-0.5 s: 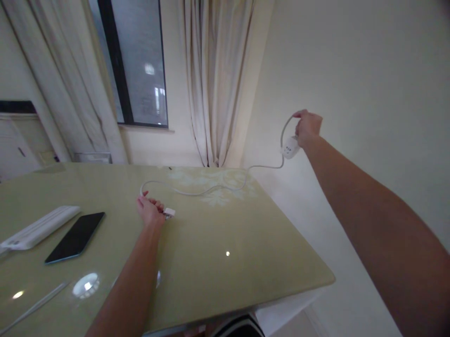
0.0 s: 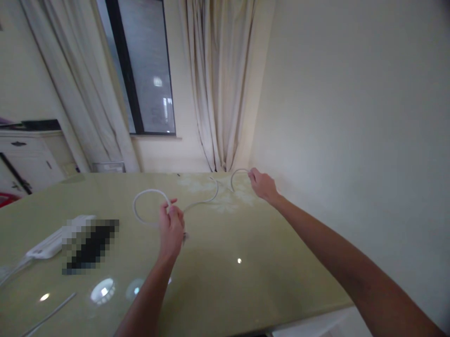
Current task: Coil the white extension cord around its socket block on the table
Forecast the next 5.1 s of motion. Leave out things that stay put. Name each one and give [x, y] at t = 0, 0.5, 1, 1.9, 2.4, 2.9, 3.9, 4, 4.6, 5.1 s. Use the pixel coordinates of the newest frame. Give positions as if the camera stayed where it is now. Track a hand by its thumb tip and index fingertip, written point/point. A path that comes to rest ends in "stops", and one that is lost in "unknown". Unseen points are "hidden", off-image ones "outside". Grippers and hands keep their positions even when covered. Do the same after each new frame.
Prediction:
white extension cord with socket block: [211, 198] [234, 258] [223, 270] [210, 267] [209, 257] [203, 284] [206, 288] [206, 287] [203, 283] [206, 272]
left hand: [174, 204]/[174, 202] [216, 215]/[217, 214] [224, 218]/[223, 217] [230, 233]/[225, 211] [219, 224]/[215, 206] [237, 250]/[234, 249] [230, 264]/[240, 237] [230, 262]/[240, 231] [228, 258]/[232, 218] [216, 226]/[217, 208]
right hand: [249, 173]/[250, 176] [232, 210]/[226, 211] [227, 218]/[229, 220] [229, 212]/[225, 220] [269, 202]/[274, 209] [231, 221]/[224, 207] [232, 214]/[224, 217] [233, 213]/[225, 219] [237, 213]/[233, 206] [222, 223]/[222, 217]

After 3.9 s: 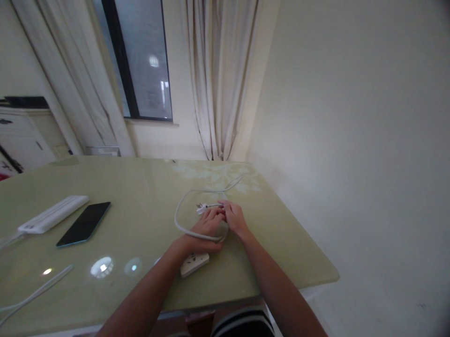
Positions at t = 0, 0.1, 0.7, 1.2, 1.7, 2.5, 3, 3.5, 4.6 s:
white extension cord with socket block: [195, 264] [195, 263] [192, 259] [195, 250] [202, 262] [216, 222] [224, 198] [192, 215] [219, 234]
left hand: [218, 244]/[229, 221] [219, 243]/[230, 215] [217, 239]/[223, 203] [207, 209]/[209, 193] [215, 222]/[216, 246] unknown
right hand: [224, 200]/[216, 202] [224, 199]/[217, 204] [228, 198]/[225, 192] [213, 207]/[213, 202] [230, 201]/[225, 201] unknown

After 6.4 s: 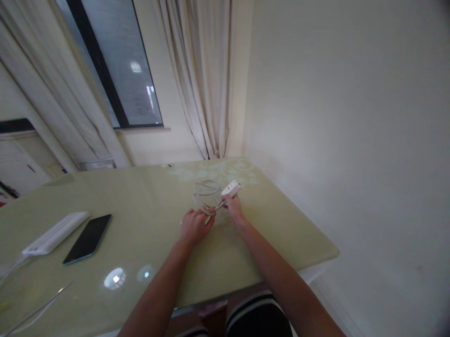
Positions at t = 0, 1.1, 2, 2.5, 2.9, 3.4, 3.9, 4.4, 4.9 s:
white extension cord with socket block: [230, 190] [269, 184] [267, 166] [242, 197] [220, 189] [201, 181] [191, 192] [180, 197] [174, 200]
left hand: [215, 215]/[214, 209] [193, 242]/[190, 250] [183, 201]/[181, 205] [199, 208]/[204, 204] [211, 215]/[216, 209] [204, 206]/[207, 216] [202, 204]/[199, 205] [196, 200]/[197, 204] [193, 199]/[198, 207]
right hand: [222, 194]/[225, 193] [276, 179]/[266, 186] [249, 165]/[244, 166] [233, 188]/[233, 190] [225, 200]/[226, 201] [206, 199]/[206, 196] [203, 206]/[203, 201] [195, 214]/[194, 205] [205, 202]/[212, 194]

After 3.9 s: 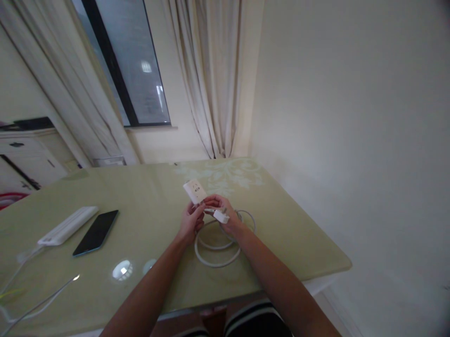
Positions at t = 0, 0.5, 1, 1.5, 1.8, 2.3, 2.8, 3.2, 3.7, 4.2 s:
white extension cord with socket block: [195, 192] [184, 196] [178, 199] [176, 200] [176, 199] [172, 200] [168, 196] [172, 198] [182, 199] [172, 201]
left hand: [205, 204]/[203, 205] [200, 200]/[200, 204] [196, 198]/[202, 207] [206, 202]/[197, 204] [206, 205]/[197, 205] [201, 202]/[193, 201] [192, 199]/[189, 197] [195, 204]/[193, 194] [200, 208]/[199, 201] [190, 195]/[191, 201]
right hand: [206, 206]/[207, 201] [198, 214]/[197, 204] [208, 202]/[216, 195] [217, 195]/[227, 186] [216, 195]/[224, 189] [207, 215]/[209, 193] [213, 213]/[205, 203] [221, 215]/[209, 210] [213, 207]/[220, 202] [205, 211]/[206, 208]

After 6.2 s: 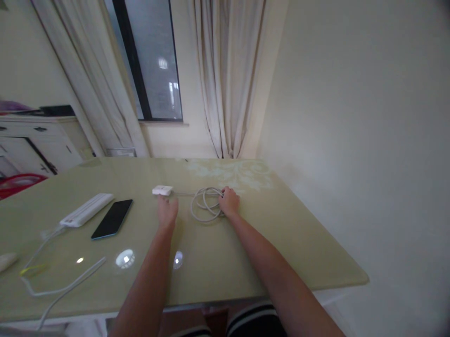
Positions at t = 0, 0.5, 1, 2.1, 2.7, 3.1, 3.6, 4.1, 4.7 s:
white extension cord with socket block: [162, 190] [157, 186] [152, 176] [204, 178] [240, 176] [238, 177] [237, 177] [242, 180] [247, 181]
left hand: [177, 196]/[168, 189] [194, 209]/[204, 204] [180, 200]/[182, 193] [220, 223]/[216, 211] [214, 206]/[212, 198] [210, 201]/[208, 194] [218, 203]/[214, 198] [220, 191]/[216, 189] [222, 197]/[221, 193]
right hand: [221, 196]/[222, 192] [234, 195]/[232, 197] [233, 196]/[231, 197] [229, 194]/[228, 202] [230, 191]/[231, 191] [227, 195]/[229, 191] [231, 192]/[230, 183] [222, 195]/[228, 188] [230, 189]/[231, 189]

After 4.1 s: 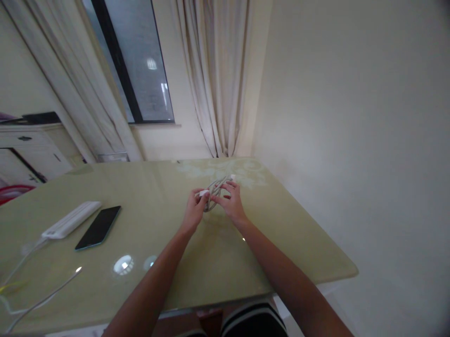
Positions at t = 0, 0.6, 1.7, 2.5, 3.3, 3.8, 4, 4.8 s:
white extension cord with socket block: [231, 179] [237, 180] [232, 186] [236, 196] [213, 185] [214, 186] stops
left hand: [209, 192]/[206, 190] [211, 198]/[211, 193] [198, 193]/[194, 197] [186, 187]/[189, 196] [174, 193]/[178, 193] [174, 188]/[183, 189] [175, 189]/[185, 188] [179, 191]/[189, 191]
right hand: [212, 196]/[218, 188] [219, 189]/[221, 188] [258, 178]/[259, 177] [277, 175]/[264, 181] [238, 190]/[239, 187] [231, 192]/[230, 192] [225, 195]/[224, 195] [234, 186]/[230, 187]

